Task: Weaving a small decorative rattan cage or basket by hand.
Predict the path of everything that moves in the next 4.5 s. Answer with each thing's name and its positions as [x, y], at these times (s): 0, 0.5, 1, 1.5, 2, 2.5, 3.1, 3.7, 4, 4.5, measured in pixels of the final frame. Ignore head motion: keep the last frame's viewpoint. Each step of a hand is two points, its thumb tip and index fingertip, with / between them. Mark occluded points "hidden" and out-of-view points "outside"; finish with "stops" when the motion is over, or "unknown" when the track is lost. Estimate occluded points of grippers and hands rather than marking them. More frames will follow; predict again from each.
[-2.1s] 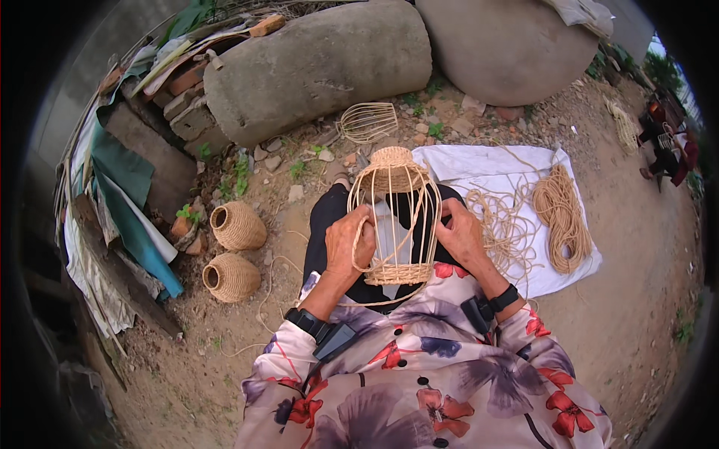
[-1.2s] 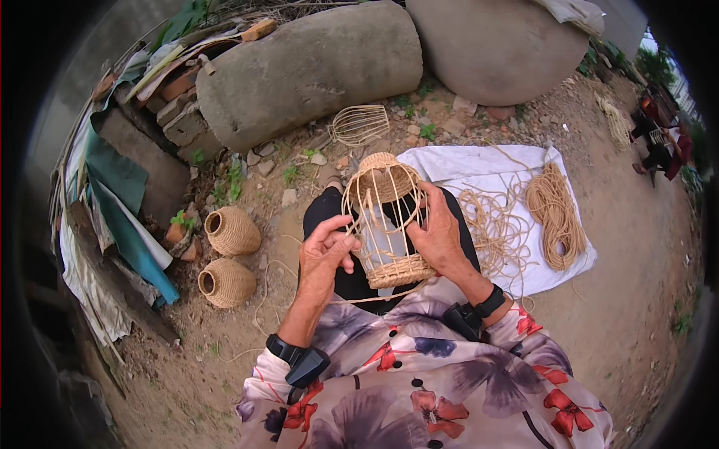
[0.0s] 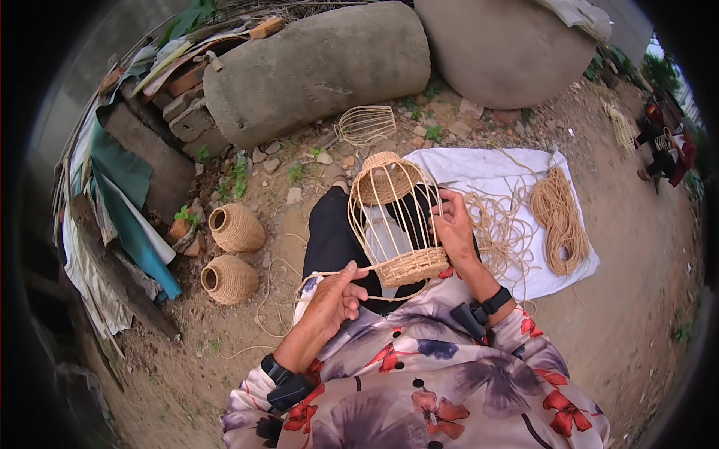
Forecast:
tan weaving cord: [335, 273] [362, 210] [374, 214] [366, 213] [349, 231] [340, 202] [366, 236] [341, 207] [368, 213] [394, 219]
left hand: [352, 264]/[365, 274] [379, 228]/[374, 224] [374, 233]/[377, 223] [383, 249]/[385, 234] [335, 256]/[342, 244] [364, 225]/[369, 225] [356, 246]/[358, 230] [344, 227]/[350, 225] [366, 232]/[368, 227] [378, 227]/[388, 213]
right hand: [433, 218]/[438, 195] [433, 219]/[438, 197] [432, 222]/[444, 199] [417, 216]/[426, 185] [416, 221]/[424, 187] [423, 222]/[428, 192] [436, 217]/[437, 189] [435, 217]/[438, 190] [436, 216]/[438, 192] [421, 245]/[441, 201]

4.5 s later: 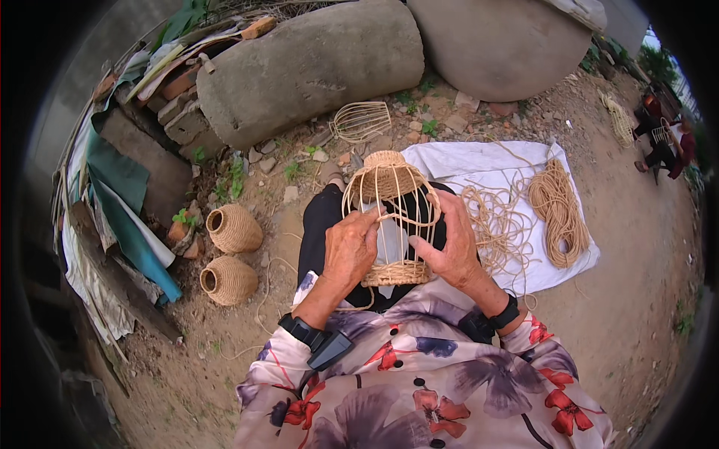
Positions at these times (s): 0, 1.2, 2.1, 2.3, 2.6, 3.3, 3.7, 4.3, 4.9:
partly woven rattan basket frame: [390, 219] [391, 211] [390, 209] [392, 207] [391, 205] [401, 201] [399, 204] [385, 224] [387, 227]
tan weaving cord: [388, 216] [308, 265] [347, 237] [338, 228] [324, 244] [315, 261] [332, 218] [340, 226] [340, 209]
left hand: [372, 224]/[381, 209] [283, 257]/[292, 257] [358, 223]/[360, 211] [314, 241]/[320, 230] [311, 265]/[315, 258] [370, 281]/[370, 270] [366, 221]/[370, 219] [379, 234]/[386, 217] [343, 262]/[339, 262]
right hand: [416, 242]/[434, 196] [423, 228]/[438, 183] [418, 197]/[432, 170] [421, 195]/[433, 173] [421, 196]/[433, 176] [435, 194]/[443, 180] [432, 196]/[440, 181] [421, 199]/[435, 169] [403, 209]/[414, 175]

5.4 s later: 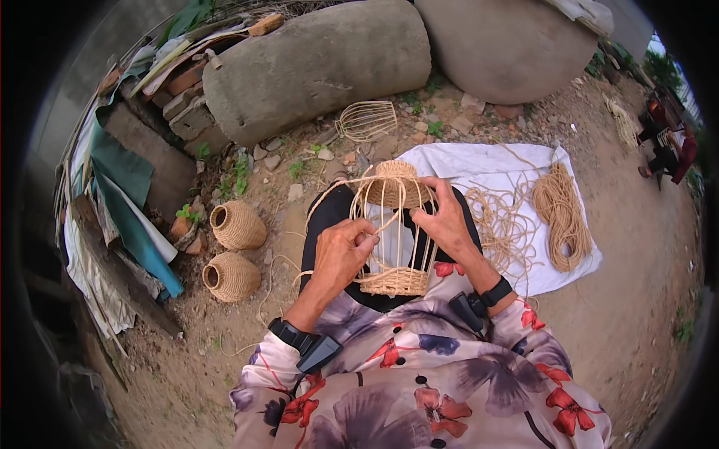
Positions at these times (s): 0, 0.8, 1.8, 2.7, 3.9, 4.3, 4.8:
tan weaving cord: [388, 222] [335, 255] [366, 232] [388, 229] [289, 283] [327, 261] [333, 213]
left hand: [376, 243]/[374, 236] [301, 266]/[297, 265] [364, 237]/[372, 227] [375, 236]/[379, 225] [225, 258]/[227, 253] [362, 274]/[353, 261] [372, 237]/[363, 229]
right hand: [417, 213]/[424, 181] [424, 215]/[430, 184] [428, 215]/[440, 190] [417, 229]/[433, 182] [425, 212]/[439, 173] [432, 209]/[441, 179] [437, 214]/[444, 185]

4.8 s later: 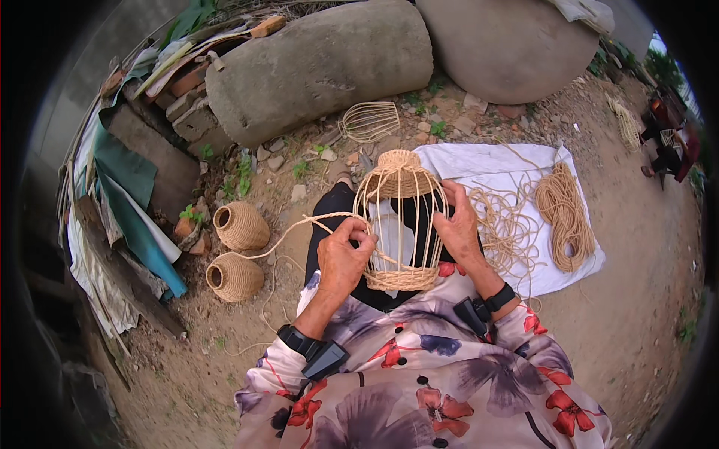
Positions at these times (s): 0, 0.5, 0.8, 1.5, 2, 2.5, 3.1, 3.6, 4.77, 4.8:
partly woven rattan basket frame: [400, 220] [399, 221] [400, 219] [402, 218] [408, 214] [413, 208] [416, 209] [432, 206] [405, 211] [403, 211]
tan weaving cord: [335, 214] [358, 252] [349, 251] [370, 238] [354, 247] [296, 259] [318, 239] [314, 259] [411, 216] [411, 216]
left hand: [373, 238]/[364, 230] [362, 259]/[363, 262] [343, 262]/[340, 264] [368, 245]/[367, 231] [337, 259]/[336, 253] [228, 277]/[228, 273] [365, 267]/[365, 261] [285, 235]/[291, 237] [388, 234]/[398, 216] [389, 236]/[399, 217]
right hand: [438, 214]/[445, 185] [438, 213]/[445, 184] [439, 215]/[441, 185] [440, 213]/[445, 192] [449, 218]/[454, 198] [455, 208]/[459, 188] [455, 210]/[457, 194] [459, 212]/[461, 200] [431, 224]/[452, 180] [427, 226]/[447, 181]

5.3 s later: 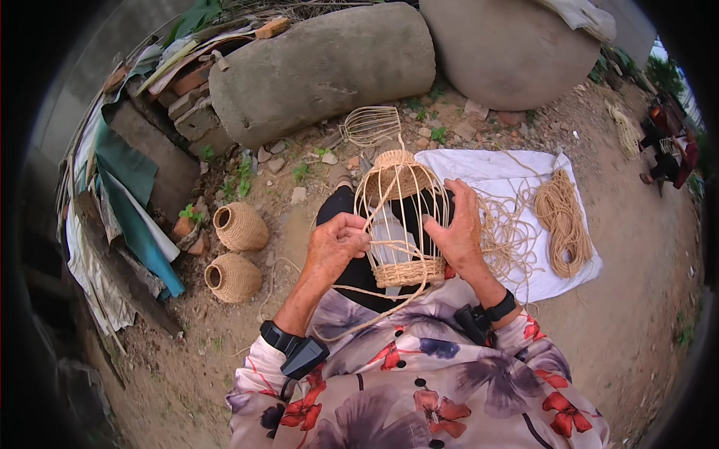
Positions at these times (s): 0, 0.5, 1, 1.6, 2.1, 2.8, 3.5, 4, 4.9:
tan weaving cord: [374, 216] [383, 213] [347, 222] [351, 263] [322, 266] [347, 226] [380, 203] [361, 247] [382, 231]
left hand: [366, 234]/[366, 223] [383, 230]/[381, 227] [331, 236]/[329, 224] [350, 269]/[344, 250] [284, 272]/[286, 275] [378, 240]/[376, 233] [382, 249]/[383, 235] [345, 254]/[347, 254] [375, 248]/[371, 234]
right hand: [431, 217]/[450, 183] [428, 215]/[444, 186] [435, 208]/[445, 180] [431, 209]/[443, 181] [434, 206]/[447, 179] [433, 207]/[447, 186] [416, 211]/[426, 175] [425, 217]/[433, 184] [437, 214]/[441, 187]

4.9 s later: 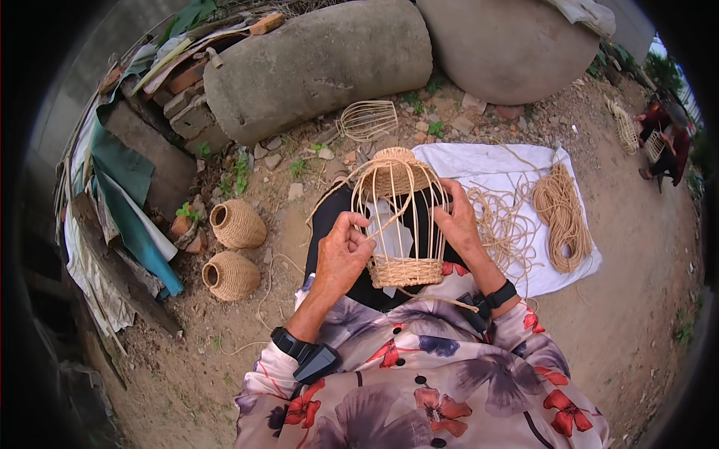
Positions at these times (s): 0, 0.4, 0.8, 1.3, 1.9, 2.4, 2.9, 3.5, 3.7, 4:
partly woven rattan basket frame: [399, 217] [406, 213] [405, 214] [412, 209] [420, 202] [413, 207] [405, 203] [395, 219] stops
tan weaving cord: [380, 228] [320, 242] [322, 264] [380, 254] [378, 289] [386, 277] [363, 240] [340, 233] [344, 244] [357, 265]
left hand: [373, 245]/[369, 231] [255, 284]/[251, 283] [274, 268]/[274, 269] [372, 262]/[370, 252] [355, 241]/[370, 248] [385, 249]/[377, 232] [352, 228]/[348, 217] [362, 253]/[355, 264] [360, 266]/[350, 287] [350, 252]/[356, 260]
right hand: [435, 210]/[440, 183] [440, 209]/[444, 181] [440, 205]/[445, 184] [452, 200]/[454, 186] [459, 198]/[458, 188] [471, 194]/[479, 179] [421, 211]/[433, 188] [411, 217]/[421, 194] [413, 216]/[424, 194] [409, 219]/[419, 199]

